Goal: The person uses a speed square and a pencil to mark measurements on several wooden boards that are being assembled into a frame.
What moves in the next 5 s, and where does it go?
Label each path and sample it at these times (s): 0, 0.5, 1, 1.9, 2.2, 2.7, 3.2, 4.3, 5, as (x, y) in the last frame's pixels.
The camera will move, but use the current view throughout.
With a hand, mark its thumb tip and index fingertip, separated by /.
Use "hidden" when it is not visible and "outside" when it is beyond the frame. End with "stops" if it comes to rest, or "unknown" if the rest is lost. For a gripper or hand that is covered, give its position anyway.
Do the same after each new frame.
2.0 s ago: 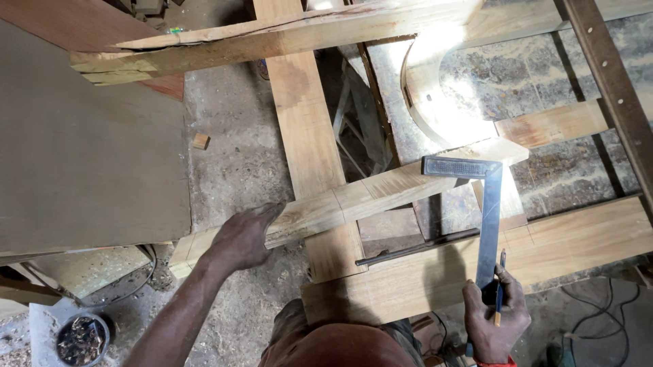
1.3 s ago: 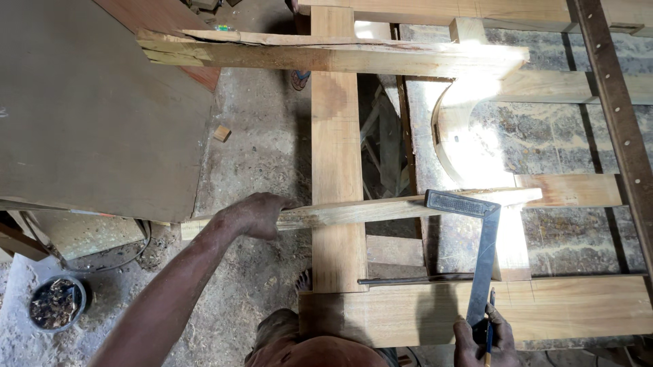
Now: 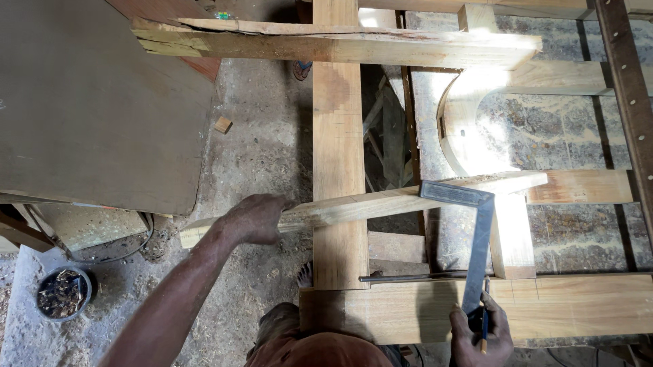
pale wooden board with pencil marks: (364, 206) (369, 201) (377, 198) (379, 195) (379, 195) (379, 194) (377, 196) (375, 198) (377, 192)
metal try square: (482, 234) (412, 208) (405, 212) (400, 214) (398, 213) (404, 212) (402, 205) (399, 192) (409, 212)
blue pencil: (485, 318) (435, 269) (431, 274) (425, 278) (422, 278) (430, 267) (416, 258) (397, 216) (447, 276)
left hand: (271, 239)/(288, 210) (314, 238)/(312, 175) (378, 223)/(367, 169) (381, 222)/(365, 174) (377, 220)/(365, 175) (380, 221)/(367, 174) (378, 222)/(367, 173) (362, 218)/(366, 172) (378, 220)/(370, 166)
right hand: (456, 310)/(478, 296) (415, 273)/(432, 251) (411, 279)/(426, 254) (403, 283)/(420, 256) (402, 283)/(418, 257) (428, 263)/(418, 242) (404, 242)/(406, 221) (393, 215)/(396, 202) (427, 278)/(444, 265)

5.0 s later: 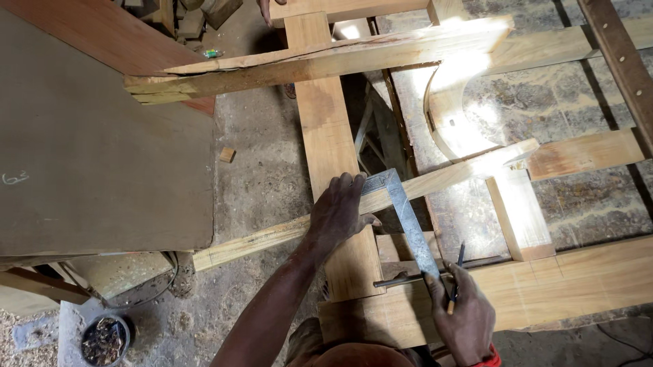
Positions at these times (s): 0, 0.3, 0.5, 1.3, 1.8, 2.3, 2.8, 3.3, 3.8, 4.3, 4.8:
pale wooden board with pencil marks: (371, 202) (378, 199) (384, 202) (412, 196) (402, 198) (403, 199) (400, 199) (392, 199) (384, 201) stops
metal try square: (406, 216) (410, 214) (421, 212) (513, 186) (514, 188) (512, 188) (512, 189) (506, 177) (500, 177) (493, 159) (498, 173)
blue pencil: (456, 275) (445, 290) (458, 277) (553, 244) (553, 246) (552, 249) (556, 250) (531, 211) (539, 214) (519, 184) (522, 198)
left hand: (377, 229)/(360, 177) (380, 220)/(371, 167) (383, 224)/(364, 159) (441, 212)/(406, 160) (488, 195)/(463, 146) (490, 198)/(458, 151) (488, 198)/(457, 148) (488, 182)/(456, 143) (482, 183)/(451, 151) (453, 165)/(456, 155) (458, 166)/(453, 152)
right hand: (436, 280)/(452, 264) (428, 284)/(446, 266) (438, 280)/(455, 266) (527, 247)/(544, 232) (529, 255)/(542, 240) (526, 257)/(538, 253) (529, 259)/(542, 252) (536, 211)/(518, 195) (532, 209)/(527, 191) (518, 188)/(508, 175) (520, 196)/(517, 197)

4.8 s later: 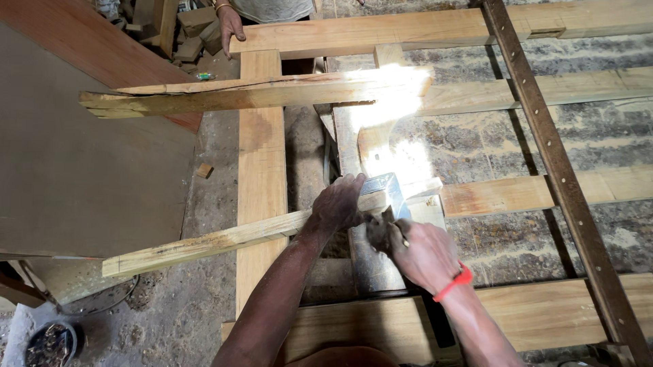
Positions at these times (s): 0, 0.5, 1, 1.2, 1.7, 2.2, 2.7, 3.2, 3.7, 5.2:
pale wooden board with pencil marks: (289, 224) (291, 222) (296, 222) (297, 221) (294, 221) (293, 222) (294, 227) (293, 230) (280, 230) (306, 237)
metal try square: (399, 204) (406, 225) (406, 229) (405, 229) (404, 227) (407, 230) (405, 225) (427, 222) (503, 233) (497, 243)
blue pencil: (399, 229) (452, 259) (437, 220) (433, 225) (432, 210) (445, 231) (426, 255) (454, 249) (511, 269) (512, 289)
left hand: (362, 194)/(359, 180) (378, 225)/(361, 175) (371, 222)/(359, 180) (366, 214)/(364, 176) (369, 214)/(362, 178) (363, 214)/(362, 173) (361, 196)/(361, 174) (385, 236)/(362, 164) (368, 215)/(355, 176) (354, 210)/(353, 201)
right hand: (394, 228)/(398, 229) (450, 259)/(449, 245) (438, 223)/(432, 207) (430, 222)/(423, 206) (429, 212)/(421, 199) (442, 224)/(432, 216) (411, 269)/(428, 253) (428, 263)/(448, 249) (479, 265)/(504, 265) (479, 305)/(497, 301)

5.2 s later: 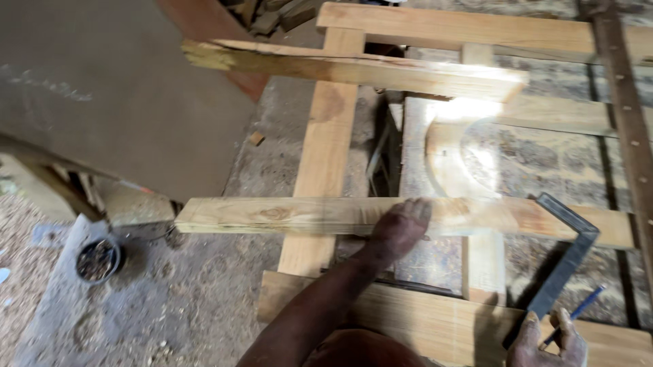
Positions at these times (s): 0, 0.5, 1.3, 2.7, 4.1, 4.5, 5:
pale wooden board with pencil marks: (362, 216) (346, 223) (349, 220) (350, 243) (339, 234) (330, 225) (337, 219)
metal try square: (566, 265) (553, 257) (527, 264) (505, 247) (574, 271) (414, 251) (343, 248)
blue pencil: (573, 314) (559, 299) hidden (465, 266) hidden (420, 298) (377, 296)
left hand: (418, 200)/(417, 192) (415, 231)/(420, 210) (234, 214)/(213, 203) (184, 207)/(194, 214) (300, 218)/(293, 199) (310, 203)/(303, 174) (321, 211)/(321, 189)
right hand: (532, 322)/(553, 323) (521, 302)/(536, 295) (490, 273)/(510, 268) (433, 276)/(454, 268) (540, 322)/(556, 327) (384, 323)/(399, 320) (338, 319)/(360, 307)

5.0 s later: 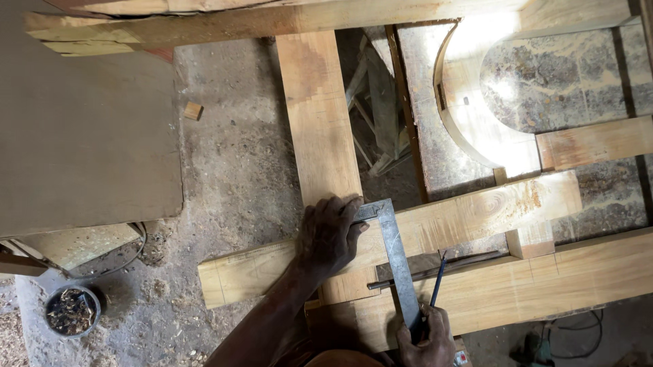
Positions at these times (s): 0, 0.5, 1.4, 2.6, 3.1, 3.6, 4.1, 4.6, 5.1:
pale wooden board with pencil marks: (393, 236) (400, 233) (407, 224) (410, 226) (409, 224) (408, 227) (405, 233) (407, 237) (411, 237)
metal try square: (396, 255) (391, 248) (393, 240) (396, 241) (396, 240) (395, 248) (397, 259) (398, 251) (534, 259)
blue pencil: (437, 285) (470, 314) (408, 266) (414, 262) (420, 261) (440, 290) (458, 313) (430, 295) (532, 326)
left hand: (366, 227)/(359, 202) (363, 231)/(352, 210) (367, 231)/(357, 203) (364, 229)/(357, 205) (366, 227)/(359, 204) (365, 225)/(356, 202) (368, 225)/(359, 203) (368, 227)/(362, 197) (380, 223)/(362, 182)
right hand: (404, 321)/(423, 302) (486, 325)/(463, 327) (430, 288)/(423, 279) (439, 276)/(429, 258) (440, 279)/(428, 260) (445, 293)/(435, 272) (445, 296)/(439, 279) (392, 296)/(422, 276) (510, 304)/(535, 294)

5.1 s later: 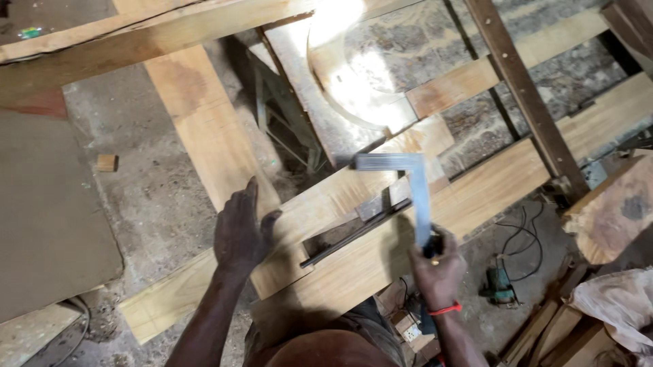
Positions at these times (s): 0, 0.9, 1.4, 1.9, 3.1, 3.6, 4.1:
pale wooden board with pencil marks: (311, 214) (324, 201) (293, 213) (288, 208) (277, 225) (277, 238) (271, 228)
metal try square: (420, 199) (403, 255) stops
blue pencil: (436, 255) (489, 225) hidden hidden hidden hidden hidden
left hand: (280, 211)/(252, 179) (246, 243)/(211, 229) (136, 325)/(101, 336) (93, 286)/(113, 282) (128, 302)/(111, 289) (110, 316)/(128, 304) (113, 301)/(133, 293)
right hand: (415, 244)/(432, 227) (477, 221)/(482, 226) unknown

